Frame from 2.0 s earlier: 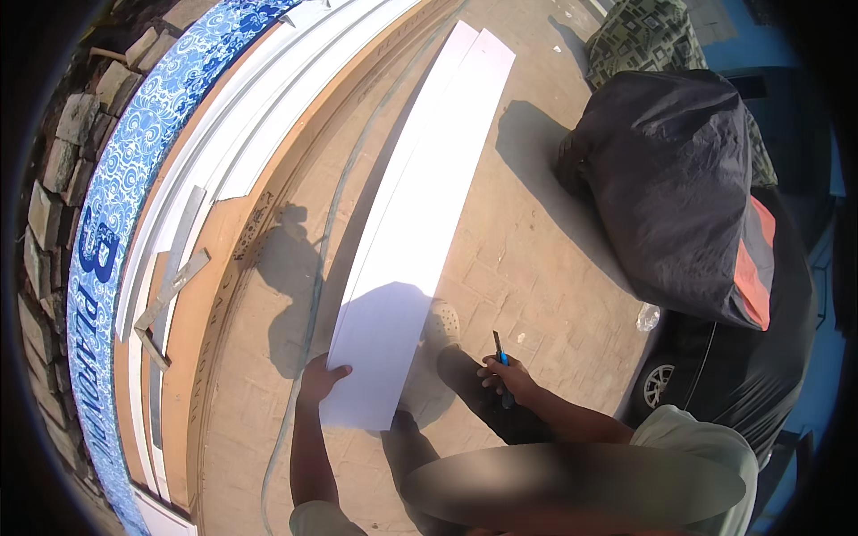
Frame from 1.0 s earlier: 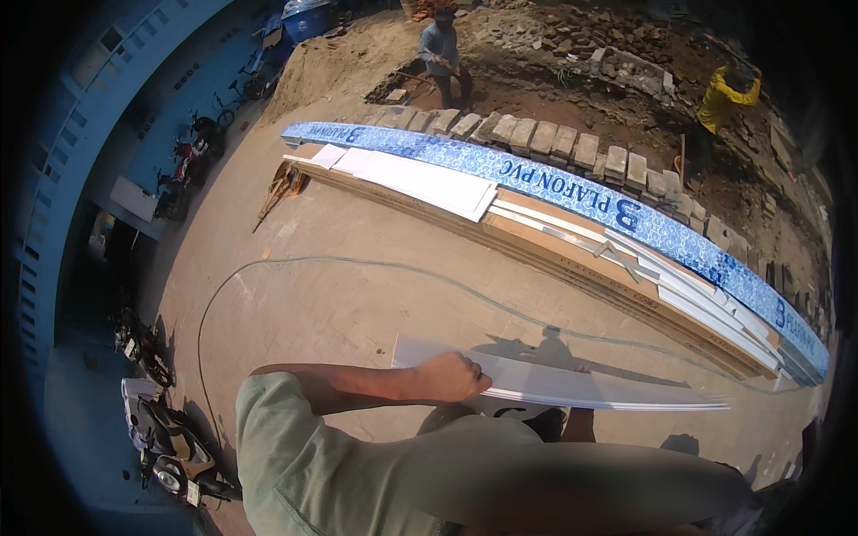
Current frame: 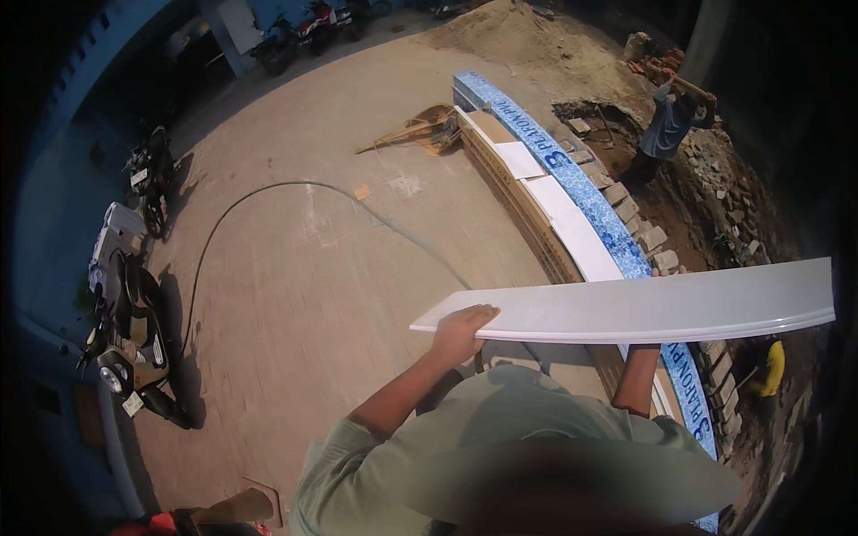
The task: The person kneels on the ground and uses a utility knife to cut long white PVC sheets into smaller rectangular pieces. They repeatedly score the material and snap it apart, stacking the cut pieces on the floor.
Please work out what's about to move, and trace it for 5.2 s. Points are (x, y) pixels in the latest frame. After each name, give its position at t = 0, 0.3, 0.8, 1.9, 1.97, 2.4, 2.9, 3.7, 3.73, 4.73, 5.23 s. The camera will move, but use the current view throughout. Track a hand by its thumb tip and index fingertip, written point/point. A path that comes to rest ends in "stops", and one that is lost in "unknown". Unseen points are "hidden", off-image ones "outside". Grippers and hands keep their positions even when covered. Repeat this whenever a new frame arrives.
white PVC panel: (617, 310) (491, 161) (364, 46) (308, 33) (310, 35) (341, 25) (377, 17) (415, 45) (416, 49) (439, 66) (449, 65)
white PVC panel: (617, 338) (487, 163) (350, 42) (311, 36) (313, 38) (342, 28) (379, 20) (414, 52) (415, 55) (440, 73) (450, 64)
blue utility knife: hidden (529, 179) (387, 59) (321, 40) (319, 40) (344, 28) (377, 20) (419, 49) (421, 52) (439, 72) (453, 67)
left hand: (489, 333)/(497, 309) (388, 230)/(391, 218) (334, 104)/(330, 104) (291, 46)/(302, 50) (296, 49)/(307, 53) (333, 39)/(343, 43) (378, 26)/(381, 36) (425, 56)/(425, 60) (428, 57)/(429, 61) (456, 76)/(459, 80) (462, 70)/(466, 69)
right hand: (673, 283)/(676, 269) (550, 138)/(541, 139) (386, 39)/(395, 43) (317, 41)/(321, 42) (317, 40)/(320, 40) (343, 28)/(345, 29) (375, 20)/(378, 20) (418, 49)/(422, 49) (420, 52)/(425, 52) (436, 72)/(440, 72) (453, 66)/(458, 66)

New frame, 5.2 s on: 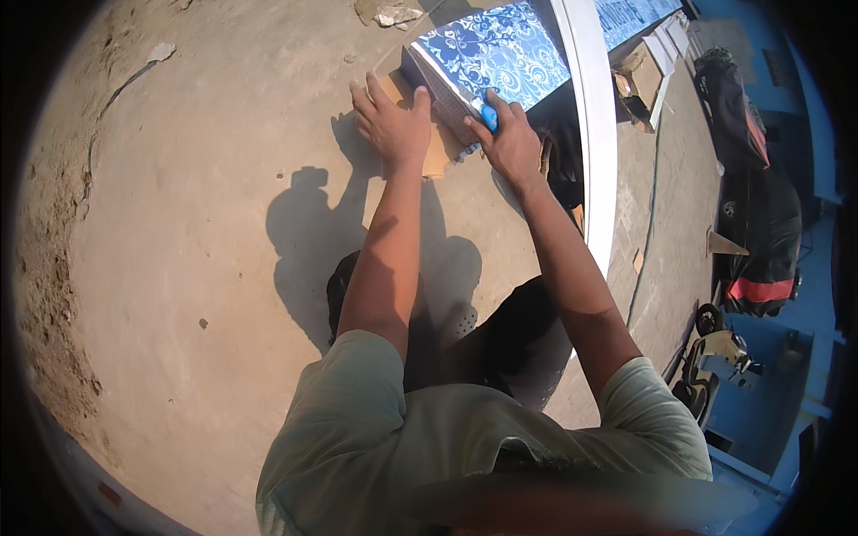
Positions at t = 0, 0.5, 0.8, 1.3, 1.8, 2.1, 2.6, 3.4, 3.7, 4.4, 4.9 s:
blue utility knife: (488, 117) (491, 107) (487, 104) (484, 99) (490, 94) (496, 96) (502, 93) (517, 99) (519, 99) (515, 183) (543, 172)
folded brown cardboard end cap: (416, 134) (409, 135) (407, 131) (411, 130) (404, 135) (418, 131) (414, 124) (414, 129) (413, 127) (430, 134) (439, 142)
small blue and brown cardboard scrap: hidden hidden hidden hidden (351, 134) (333, 145) (304, 163) (304, 163) (322, 155) (285, 169) (285, 169)
left hand: (395, 99)/(364, 91) (397, 84)/(380, 67) (387, 87)/(360, 75) (384, 101)/(367, 104) (354, 96)/(334, 77) (401, 91)/(380, 88) (416, 158)/(400, 157) (410, 150)/(384, 151) (333, 191)/(314, 184) (415, 104)/(390, 82) (405, 47)/(398, 50)
right hand: (471, 120)/(495, 92) (468, 118)/(492, 89) (464, 110)/(493, 93) (464, 109)/(493, 93) (461, 109)/(491, 92) (461, 109)/(489, 92) (459, 109)/(488, 92) (457, 108)/(485, 89) (456, 107)/(483, 90) (481, 183)/(488, 175) (489, 136)/(480, 137)

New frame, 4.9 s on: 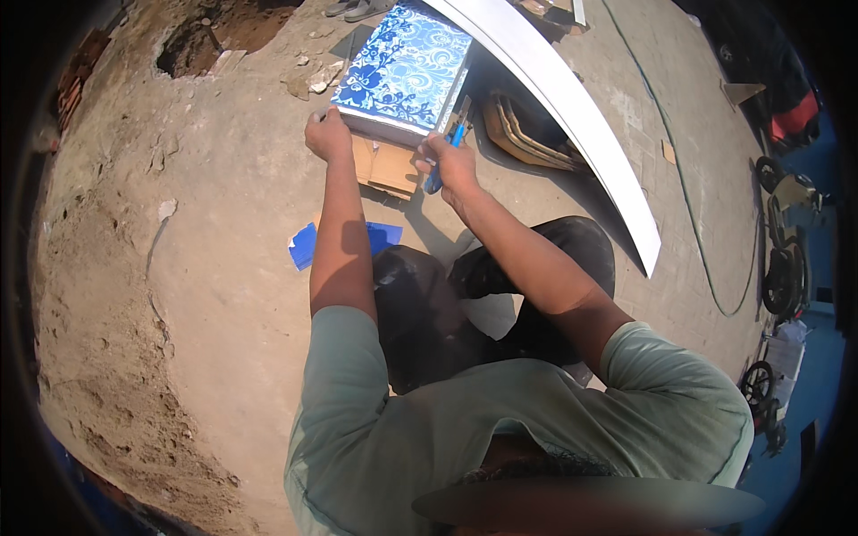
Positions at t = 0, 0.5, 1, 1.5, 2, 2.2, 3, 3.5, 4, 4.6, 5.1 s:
long grooved pinkish-white PVC panel: (383, 121) (379, 120) (380, 124) (366, 132) (376, 127) (376, 125) (372, 137) (376, 134) (350, 179) (350, 179) (312, 255)
blue utility knife: (452, 145) (443, 139) (438, 131) (429, 138) (434, 194) (435, 214) stops
left hand: (333, 108)/(332, 113) (331, 109)/(323, 105) (330, 109)/(318, 108) (330, 121)/(325, 124) (347, 112)/(358, 128) (353, 109)/(364, 122) (332, 130)/(342, 139) (323, 126)/(328, 130) (290, 224)/(309, 222) (329, 224)/(341, 218) (278, 419)/(288, 398)
right hand: (431, 134)/(429, 137) (425, 132)/(423, 136) (422, 135)/(422, 141) (411, 144)/(414, 148) (463, 166)/(477, 174) (422, 133)/(414, 155) (420, 146)/(409, 159) (409, 154)/(402, 154) (401, 158)/(393, 159) (405, 133)/(401, 134) (329, 350)/(324, 350)

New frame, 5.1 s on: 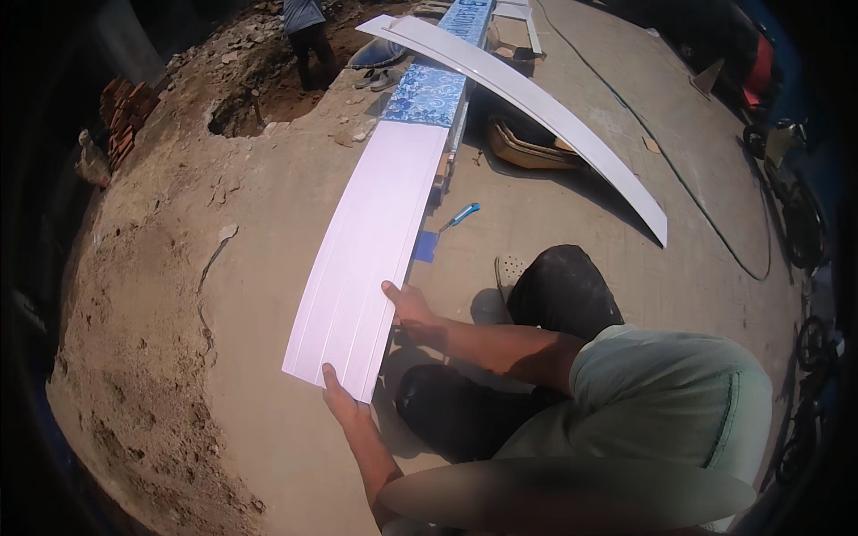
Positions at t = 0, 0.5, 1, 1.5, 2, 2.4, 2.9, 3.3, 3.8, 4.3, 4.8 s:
white PVC panel: (539, 102) (539, 102) (539, 102) (539, 102) (527, 97) (519, 102) (522, 90) (486, 130) (392, 243) (380, 352) (374, 385)
long grooved pinkish-white PVC panel: (365, 248) (347, 291) (345, 304) (333, 344) (334, 314) (333, 288) (337, 284) (345, 460) stops
left hand: (323, 367)/(336, 358) (326, 419)/(340, 399) (332, 423)/(343, 399) (321, 486)/(334, 475) (333, 479)/(350, 469) (329, 451)/(342, 436) (319, 440)/(330, 458) (235, 370)/(243, 374) (338, 410)/(336, 399) (379, 471)/(378, 492) (374, 493)/(368, 503)
right hand: (382, 286)/(377, 297) (386, 294)/(377, 301) (409, 204)/(403, 210) (368, 434)/(378, 437) (550, 114)/(563, 113) (553, 111)/(568, 112) (572, 89)/(582, 96) unknown

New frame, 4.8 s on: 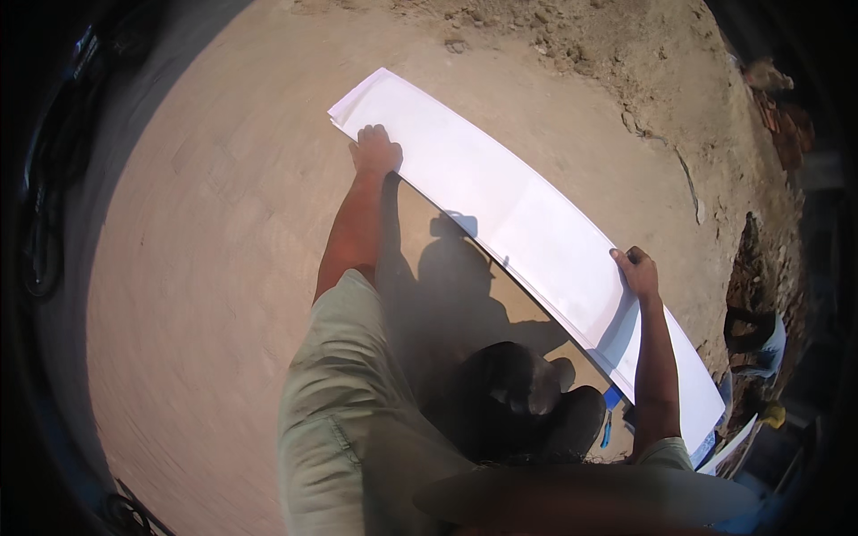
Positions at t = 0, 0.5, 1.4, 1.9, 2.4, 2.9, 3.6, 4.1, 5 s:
white PVC panel: (530, 234) (504, 197) (598, 301) (599, 300) (621, 294) (625, 285) (755, 394) (756, 394) (736, 347)
blue utility knife: (606, 430) (606, 430) (606, 430) (606, 430) (606, 430) (606, 430) (605, 431) (703, 455) (727, 376)
left hand: (393, 145)/(379, 130) (379, 110)/(348, 109) (367, 109)/(342, 112) (369, 110)/(348, 111) (498, 155)/(488, 133) (534, 185)/(533, 163) (732, 360)/(737, 330) (730, 365)/(731, 339) (720, 369)/(718, 348)
right hand: (614, 252)/(629, 266) (613, 258)/(625, 274) (625, 288)/(632, 294) (622, 287)/(628, 293) (618, 268)/(626, 273) (643, 403)/(640, 407) (600, 434)/(603, 431) (699, 461)/(702, 452) (727, 385)/(732, 368)

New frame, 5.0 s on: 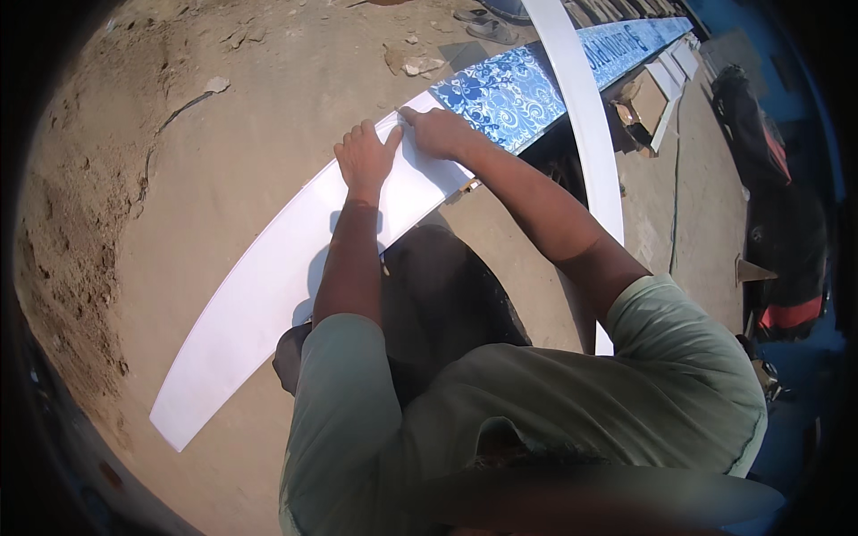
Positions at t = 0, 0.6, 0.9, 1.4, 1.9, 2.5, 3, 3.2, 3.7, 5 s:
white PVC panel: (295, 248) (301, 243) (305, 245) (313, 229) (311, 240) (325, 238) (285, 286) (276, 307) (224, 294) (204, 287)
long grooved pinkish-white PVC panel: (424, 103) (424, 103) (424, 103) (424, 103) (424, 103) (424, 103) (424, 103) (424, 103) (424, 103) (306, 256)
blue utility knife: (409, 121) (427, 174) (441, 196) (544, 242) (485, 210) (477, 183) (443, 231) (423, 259) (357, 244) (420, 220)
left hand: (400, 129)/(372, 131) (402, 125)/(372, 128) (401, 125)/(372, 126) (396, 128)/(369, 129) (356, 143)/(330, 150) (351, 153)/(331, 163) (253, 301)/(234, 322) (264, 335)/(266, 352) (215, 330)/(215, 329) (325, 175)/(313, 194)
right hand: (419, 126)/(405, 106) (463, 169)/(441, 145) (481, 187)/(457, 161) (533, 247)/(532, 232) (449, 199)/(445, 192) (442, 188)/(440, 180) (444, 189)/(450, 177) (439, 204)/(444, 198) (396, 165)/(395, 153) (423, 202)/(423, 193)

